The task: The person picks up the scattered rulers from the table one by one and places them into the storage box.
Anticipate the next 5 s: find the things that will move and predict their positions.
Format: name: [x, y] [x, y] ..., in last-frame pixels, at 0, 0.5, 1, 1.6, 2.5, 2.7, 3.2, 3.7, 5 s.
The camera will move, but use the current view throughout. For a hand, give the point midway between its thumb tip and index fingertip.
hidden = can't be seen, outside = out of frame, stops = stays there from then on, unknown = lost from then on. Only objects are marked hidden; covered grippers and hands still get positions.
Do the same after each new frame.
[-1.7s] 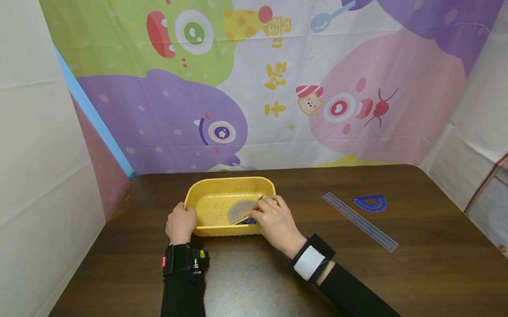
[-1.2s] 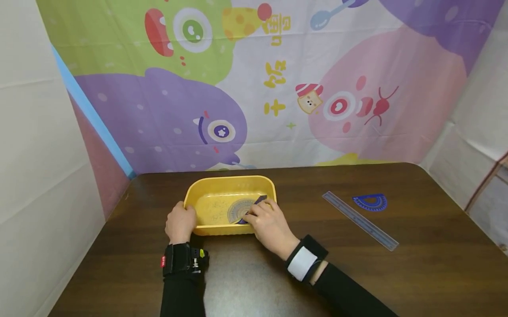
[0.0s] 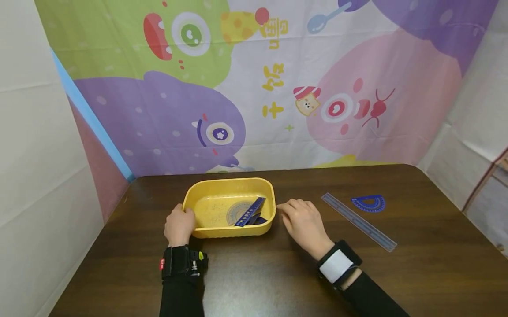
right hand: [277, 207] [295, 204] [311, 206] [332, 211] [345, 218] stops

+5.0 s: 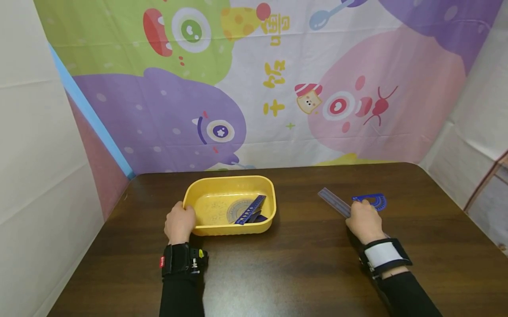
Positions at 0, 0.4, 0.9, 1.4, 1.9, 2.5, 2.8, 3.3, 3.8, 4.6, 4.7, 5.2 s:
long clear ruler: [356, 217] [353, 213] [349, 207] [344, 205] [336, 203] [327, 203] [323, 203] [317, 203] [310, 201] [284, 200] [280, 201] [268, 204]
right hand: [346, 213] [343, 211] [339, 206] [335, 203] [326, 201] [319, 200] [314, 200] [309, 200] [302, 198] [276, 199] [274, 199] [263, 201]

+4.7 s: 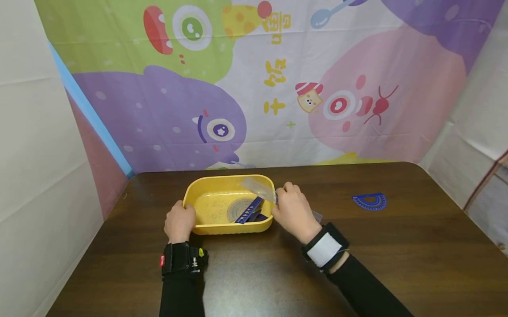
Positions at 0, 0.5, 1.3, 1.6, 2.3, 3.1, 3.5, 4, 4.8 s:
long clear ruler: [281, 200] [269, 203] [253, 208] [246, 209] [235, 211] [228, 219] stops
right hand: [274, 198] [263, 200] [250, 207] [242, 208] [232, 205] [230, 204] [249, 193] [283, 187] [330, 188]

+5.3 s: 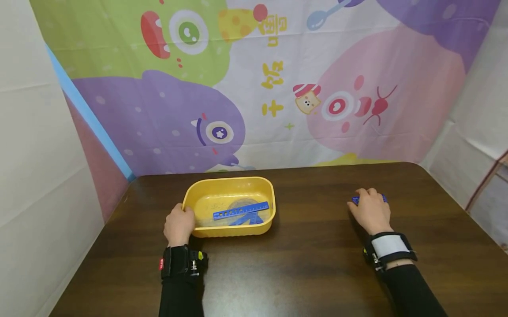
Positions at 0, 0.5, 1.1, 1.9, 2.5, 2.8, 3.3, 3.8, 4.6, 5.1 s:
right hand: [346, 195] [351, 197] [352, 197] [352, 198] [355, 199] [353, 200] [352, 200] [350, 206] [346, 203] [338, 197]

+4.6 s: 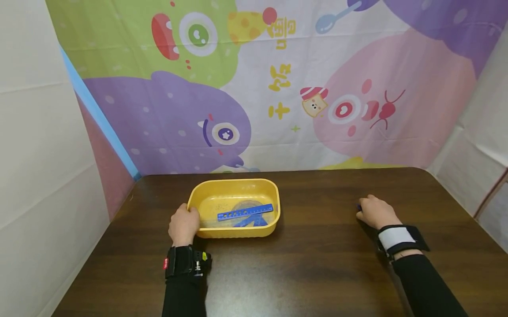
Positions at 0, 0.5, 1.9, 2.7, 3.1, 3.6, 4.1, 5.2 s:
blue protractor: [373, 208] [369, 204] [312, 191] [283, 197] [267, 203] [257, 209] [252, 219] [252, 219]
right hand: [351, 207] [344, 201] [293, 194] [264, 208] [251, 216] [245, 221] [245, 220] [257, 225]

